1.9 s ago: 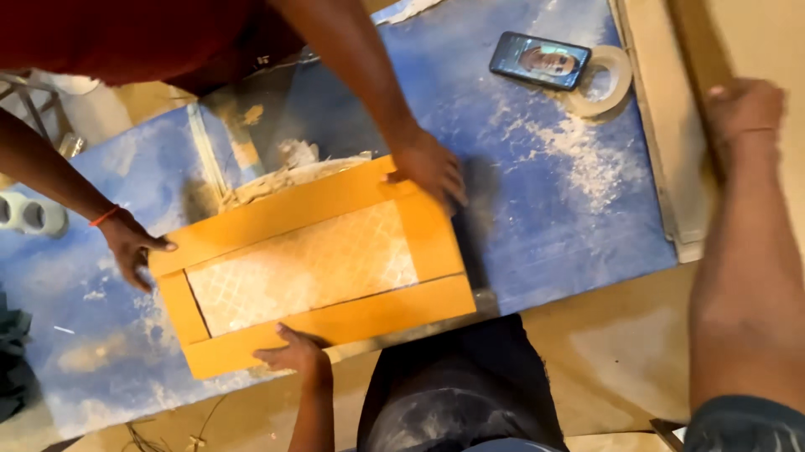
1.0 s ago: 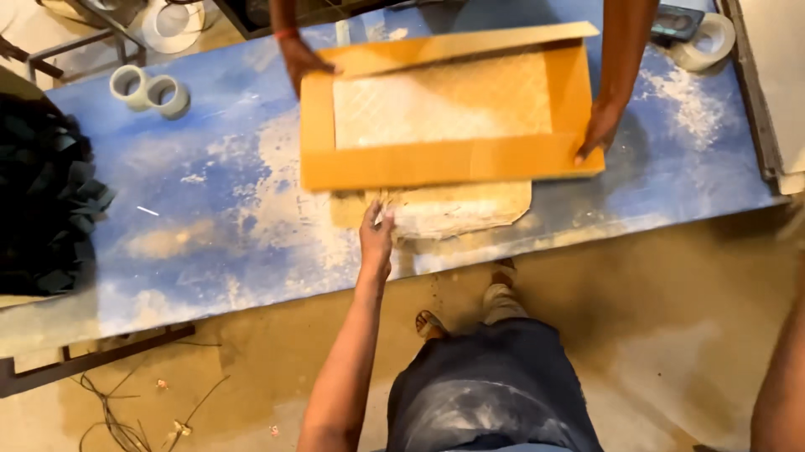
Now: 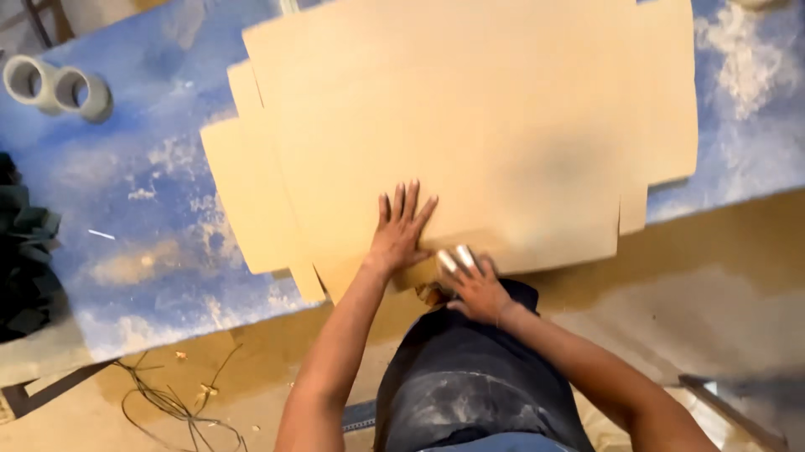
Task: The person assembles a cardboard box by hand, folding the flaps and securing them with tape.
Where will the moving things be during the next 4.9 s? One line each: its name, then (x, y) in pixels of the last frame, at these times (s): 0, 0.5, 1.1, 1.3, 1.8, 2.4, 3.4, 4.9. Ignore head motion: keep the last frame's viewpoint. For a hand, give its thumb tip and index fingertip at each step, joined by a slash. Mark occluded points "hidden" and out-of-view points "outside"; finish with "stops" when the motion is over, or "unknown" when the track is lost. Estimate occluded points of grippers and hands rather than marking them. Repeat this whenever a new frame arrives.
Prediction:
die-cut cardboard box blank: (453, 138) (466, 151) (471, 178) (498, 185) (450, 142) stops
dark plastic corner protector: hidden hidden hidden hidden hidden (91, 256) (304, 417) (299, 272)
dark plastic corner protector: hidden hidden hidden hidden hidden (92, 247) (314, 415) (662, 182)
left hand: (432, 257)/(434, 197) (404, 180)/(405, 160) (430, 194)/(435, 156) (454, 206)/(461, 173) (190, 250)/(186, 243) (97, 273)/(94, 275) (313, 399)/(330, 408) (307, 271)/(299, 261)
right hand: (448, 303)/(442, 274) (462, 235)/(440, 256) (481, 242)/(463, 253) (499, 262)/(500, 263) (337, 346)/(337, 327) (321, 356)/(326, 335) (318, 427)/(313, 412) (660, 202)/(677, 191)

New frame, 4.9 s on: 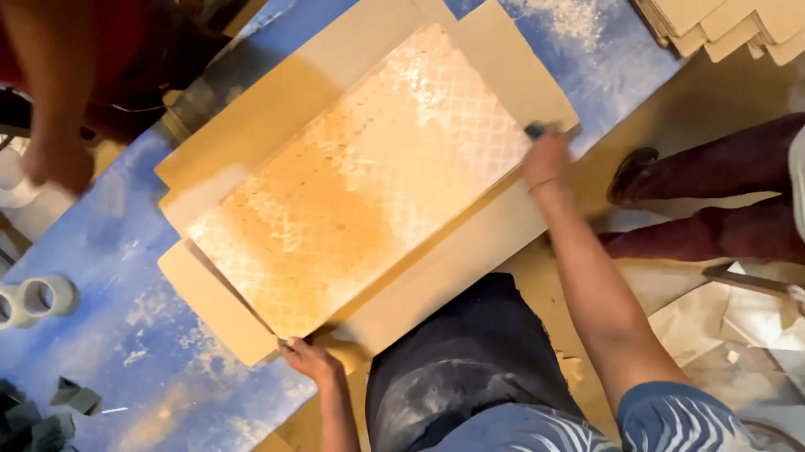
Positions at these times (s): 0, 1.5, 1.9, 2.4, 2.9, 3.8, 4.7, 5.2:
die-cut cardboard box blank: (365, 182) (365, 182) (365, 182) (377, 180) (381, 177) (381, 168) (382, 195) (379, 195)
dark plastic corner protector: (284, 344) (298, 330) (300, 330) (301, 330) hidden hidden hidden hidden
dark plastic corner protector: (536, 131) (545, 156) (546, 145) (549, 149) hidden hidden hidden hidden
left hand: (290, 340)/(282, 335) (300, 332)/(303, 328) (304, 337)/(294, 337) (302, 337)/(267, 356) (316, 330)/(307, 326) (272, 357)/(292, 324) (374, 273)/(347, 317) (369, 267)/(344, 307)
right hand: (543, 147)/(551, 132) (545, 137)/(548, 136) (553, 145)/(556, 138) (549, 149)/(560, 143) (551, 152)/(552, 129) (568, 161)/(542, 132) outside outside

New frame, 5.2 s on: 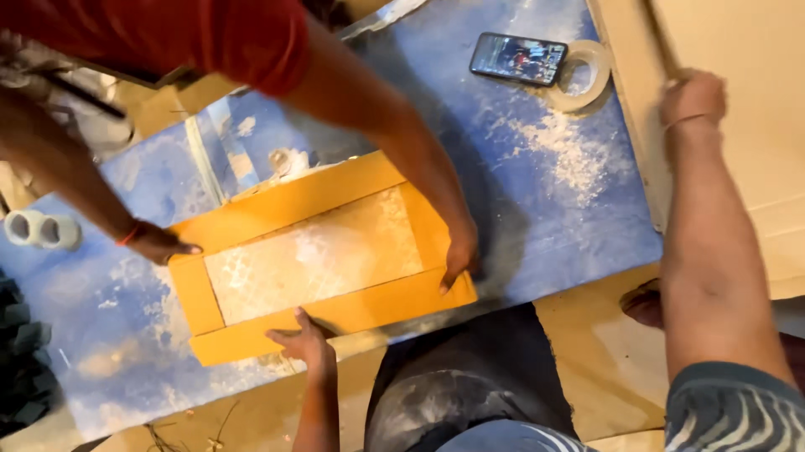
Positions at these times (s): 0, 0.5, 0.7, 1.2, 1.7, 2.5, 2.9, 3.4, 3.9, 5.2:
die-cut cardboard box blank: (317, 260) (245, 129) (245, 129) hidden hidden hidden hidden hidden hidden hidden
die-cut cardboard box blank: (748, 88) (600, 246) (345, 264) (231, 272) (264, 261) (287, 259) (272, 277) (292, 266) (277, 282) (277, 282)
left hand: (299, 308)/(266, 333) (349, 281)/(327, 264) outside/(408, 439) (307, 339)/(296, 280) (309, 340)/(307, 304) (244, 204)/(240, 204) (316, 311)/(306, 279) (289, 422)/(304, 415) (289, 439)/(297, 435) (123, 348)/(128, 353)
right hand: (679, 85)/(683, 78) (617, 252)/(617, 243) (462, 318)/(445, 305) (365, 347)/(345, 330) (336, 312)/(331, 333) (348, 323)/(342, 336) (368, 310)/(368, 325) (390, 309)/(397, 316) (383, 385)/(390, 391) (165, 433)/(178, 411)

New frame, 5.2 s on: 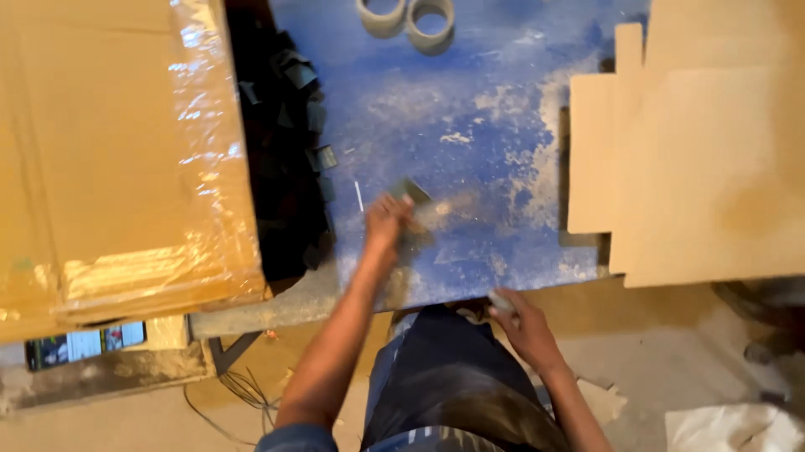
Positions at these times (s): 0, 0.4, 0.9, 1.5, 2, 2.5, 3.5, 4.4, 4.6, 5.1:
dark plastic corner protector: (407, 196) (511, 285) (502, 376) (540, 379) (549, 367) (527, 282) (527, 266) (530, 265) (536, 259) (511, 253)
dark plastic corner protector: (415, 191) (521, 285) (506, 382) (563, 423) outside (599, 425) hidden hidden hidden outside
left hand: (409, 200)/(407, 208) (511, 299)/(514, 292) (516, 360)/(517, 366) (552, 371)/(544, 374) (554, 369)/(546, 365) (535, 276)/(530, 266) (523, 254)/(519, 259) (522, 247)/(518, 245) (533, 239)/(521, 230) (514, 250)/(502, 250)
right hand: (492, 311)/(499, 289) (520, 300)/(528, 286) (516, 379)/(522, 367) (573, 429)/(577, 412) outside (605, 433)/(585, 414) outside outside outside outside

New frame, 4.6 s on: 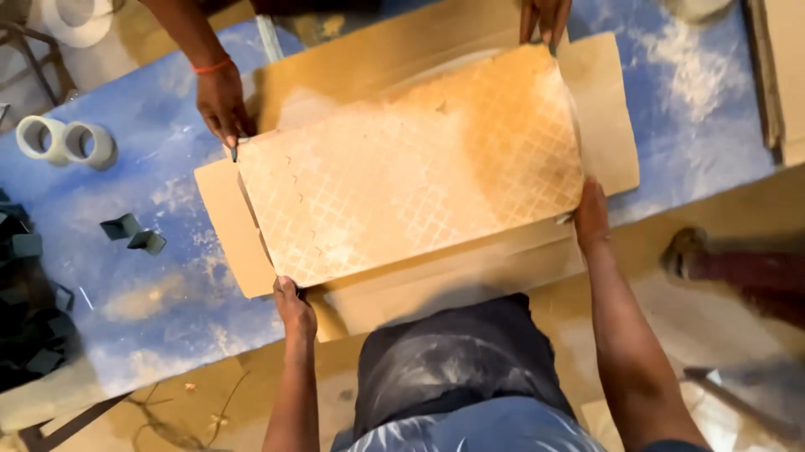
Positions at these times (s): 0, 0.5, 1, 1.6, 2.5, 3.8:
die-cut cardboard box blank: (413, 163) (413, 163) (422, 162) (419, 165) (437, 153) (377, 186)
left hand: (282, 278)/(281, 269) (282, 288)/(284, 288) (288, 280)/(272, 285) (312, 291)/(299, 256) (361, 244)/(331, 257) (354, 257)/(317, 268)
right hand: (589, 182)/(576, 188) (585, 205)/(590, 203) (586, 196)/(597, 183) (575, 206)/(569, 171) (586, 191)/(583, 183) outside

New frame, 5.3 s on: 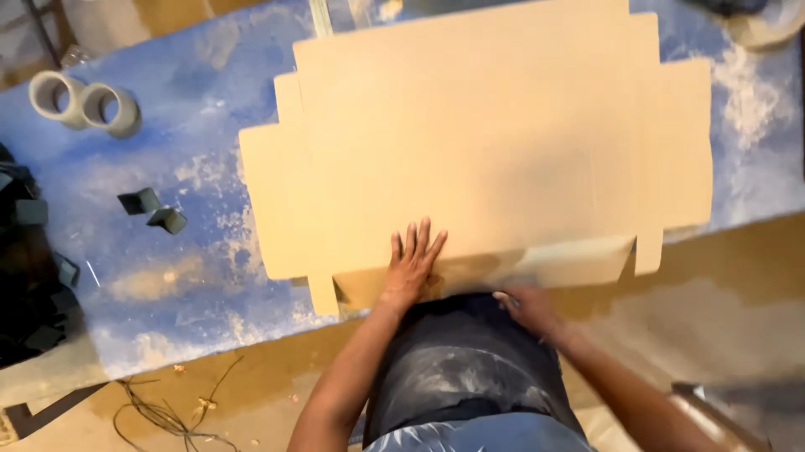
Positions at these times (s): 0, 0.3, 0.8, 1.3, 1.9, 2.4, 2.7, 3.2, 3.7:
die-cut cardboard box blank: (475, 157) (478, 155) (477, 144) (484, 195) (445, 174) (410, 201) stops
dark plastic corner protector: (140, 201) (140, 201) (140, 201) (140, 201) (140, 201) (196, 200) (240, 253) (281, 263) (332, 279)
dark plastic corner protector: (167, 221) (167, 221) (167, 221) (167, 221) (167, 221) (167, 221) (221, 273) (267, 286) (323, 303)
left hand: (435, 281)/(442, 235) (437, 271)/(430, 242) (449, 59)/(431, 51) (469, 241)/(451, 193) (339, 253)/(329, 237) (210, 212)/(200, 205) (243, 254)/(240, 249) (285, 262)/(283, 256) (330, 288)/(331, 282)
right hand: (496, 298)/(493, 287) (505, 253)/(481, 275) (493, 276)/(494, 298) (503, 246)/(482, 266) (534, 251)/(521, 275) (451, 316)/(449, 320) (434, 313)/(435, 312) (371, 369)/(377, 353) (393, 399)/(403, 378)

